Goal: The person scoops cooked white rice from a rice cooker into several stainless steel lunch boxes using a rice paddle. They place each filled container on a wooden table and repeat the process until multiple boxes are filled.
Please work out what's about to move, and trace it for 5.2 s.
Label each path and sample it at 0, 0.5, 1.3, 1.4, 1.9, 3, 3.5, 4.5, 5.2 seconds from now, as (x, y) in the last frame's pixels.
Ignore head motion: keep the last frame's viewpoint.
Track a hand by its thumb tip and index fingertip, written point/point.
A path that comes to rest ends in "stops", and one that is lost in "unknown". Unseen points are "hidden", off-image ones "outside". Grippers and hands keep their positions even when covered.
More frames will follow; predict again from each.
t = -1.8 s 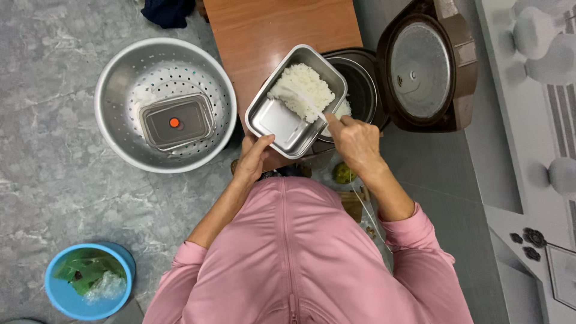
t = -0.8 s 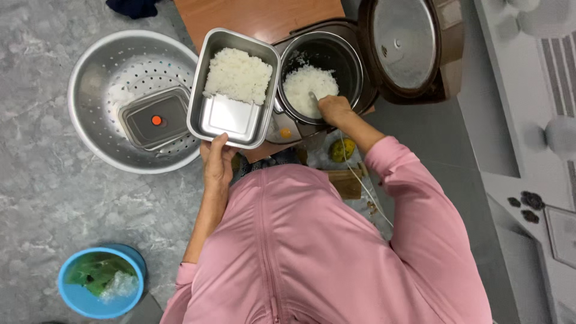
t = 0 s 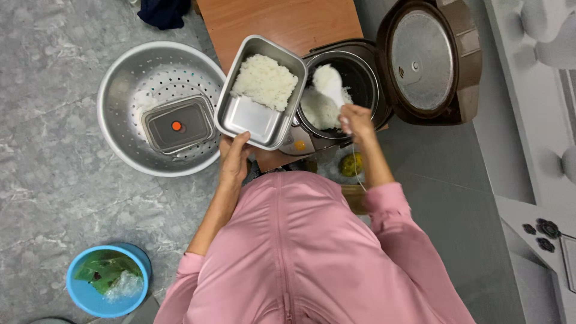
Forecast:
stainless steel lunch box with rice: (261, 92) (283, 92) (275, 95) (270, 93) (277, 99) (236, 111) (211, 121) (220, 216) (121, 282)
white plastic rice paddle: (336, 93) (312, 86) (300, 102) (299, 95) (271, 118) (503, 38) (310, 105) (336, 77) (333, 90)
hinged rice cooker lid: (427, 61) (427, 61) (427, 61) (427, 61) (427, 61) (429, 63) (338, 95) (333, 100) (333, 100)
left hand: (245, 134)/(240, 121) (264, 131)/(257, 116) (259, 137)/(250, 120) (256, 137)/(246, 120) (263, 143)/(253, 125) (229, 155)/(224, 142) (211, 164)/(202, 152) (230, 249)/(224, 238) (137, 318)/(135, 305)
right hand: (342, 108)/(338, 106) (330, 109)/(331, 100) (324, 120)/(324, 114) (324, 116)/(324, 108) (294, 132)/(296, 131) (490, 52)/(486, 49) (322, 116)/(325, 102) (341, 103)/(347, 85) (204, 204)/(207, 174)

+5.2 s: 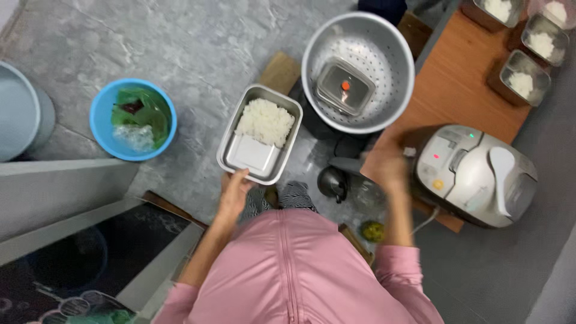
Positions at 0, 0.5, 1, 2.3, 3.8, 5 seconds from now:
stainless steel lunch box with rice: (260, 134) (186, 73) outside outside (522, 9) outside
left hand: (246, 169)/(243, 159) (188, 122)/(184, 114) outside outside outside outside
right hand: (372, 148)/(389, 133) (214, 112)/(222, 91) outside outside (474, 25)/(476, 31) outside

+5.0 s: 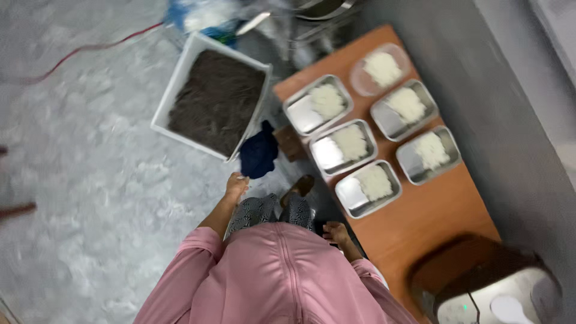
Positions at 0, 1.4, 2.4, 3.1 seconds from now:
left hand: (252, 174)/(242, 167) outside outside outside
right hand: (317, 217)/(319, 216) outside outside outside

